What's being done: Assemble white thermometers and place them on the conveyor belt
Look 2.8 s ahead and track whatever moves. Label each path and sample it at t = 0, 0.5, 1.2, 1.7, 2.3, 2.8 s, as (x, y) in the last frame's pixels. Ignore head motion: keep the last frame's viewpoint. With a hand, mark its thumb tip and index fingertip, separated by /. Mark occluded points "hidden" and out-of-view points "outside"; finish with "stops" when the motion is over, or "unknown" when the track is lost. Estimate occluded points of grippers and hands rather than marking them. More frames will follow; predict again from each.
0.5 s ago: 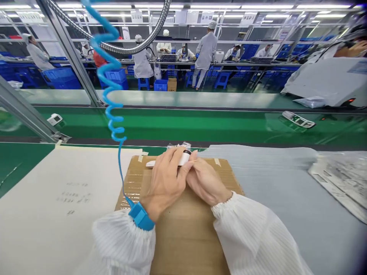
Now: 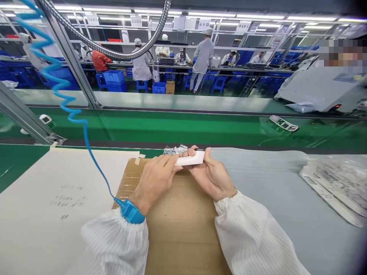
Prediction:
white thermometer body with green circuit board: (187, 158) (181, 161) (129, 125) (120, 128) stops
white thermometer front cover: (188, 161) (180, 161) (129, 123) (120, 126) stops
left hand: (181, 165)/(180, 158) (179, 156)/(180, 168) (133, 135)/(131, 133) (161, 158)/(161, 157) (157, 158)/(155, 152) (156, 158)/(155, 152)
right hand: (203, 142)/(198, 149) (194, 148)/(190, 144) (185, 156)/(185, 152) (185, 160)/(187, 153) (183, 160)/(187, 153) (183, 163)/(187, 154)

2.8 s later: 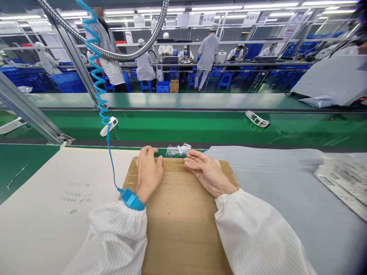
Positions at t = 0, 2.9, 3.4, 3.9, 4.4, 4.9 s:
white thermometer body with green circuit board: (257, 119) (257, 119) (211, 118) (195, 133) (184, 166) (172, 151)
left hand: (159, 157)/(158, 151) (160, 156)/(163, 159) (159, 158)/(163, 161) (166, 153)/(168, 151) (183, 167)/(189, 165) (178, 155)/(181, 153)
right hand: (186, 162)/(190, 153) (195, 152)/(196, 148) (212, 124)/(212, 119) (216, 120)/(211, 120) (199, 157)/(198, 156) (188, 146)/(189, 150)

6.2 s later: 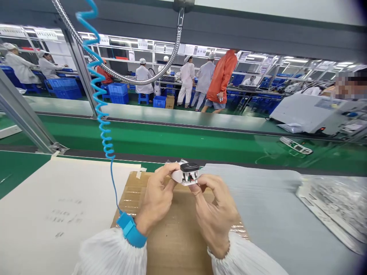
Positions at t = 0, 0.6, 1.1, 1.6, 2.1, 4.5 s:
white thermometer body with green circuit board: (186, 173) (157, 163) (158, 164) (159, 164) (172, 169) (183, 177)
white thermometer front cover: hidden hidden hidden (321, 202) (181, 172) (182, 181)
left hand: (180, 174)/(184, 169) (164, 166)/(162, 163) unknown
right hand: (193, 182)/(194, 184) (179, 178)/(178, 184) (229, 167)/(225, 165) (310, 201)/(311, 201) (187, 177)/(190, 159) (201, 162)/(187, 169)

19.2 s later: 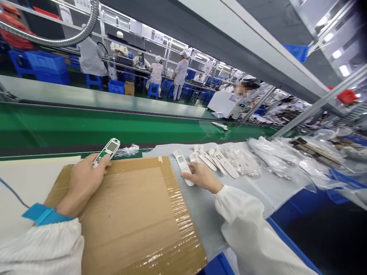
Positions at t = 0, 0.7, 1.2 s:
white thermometer body with green circuit board: (106, 153) (116, 159) (116, 159)
white thermometer front cover: (183, 167) (176, 165) (153, 167)
left hand: (107, 156)/(105, 164) (128, 166)/(124, 160) (125, 161)/(122, 160)
right hand: (181, 172)/(183, 172) (172, 163)/(177, 166) (150, 161)/(152, 161)

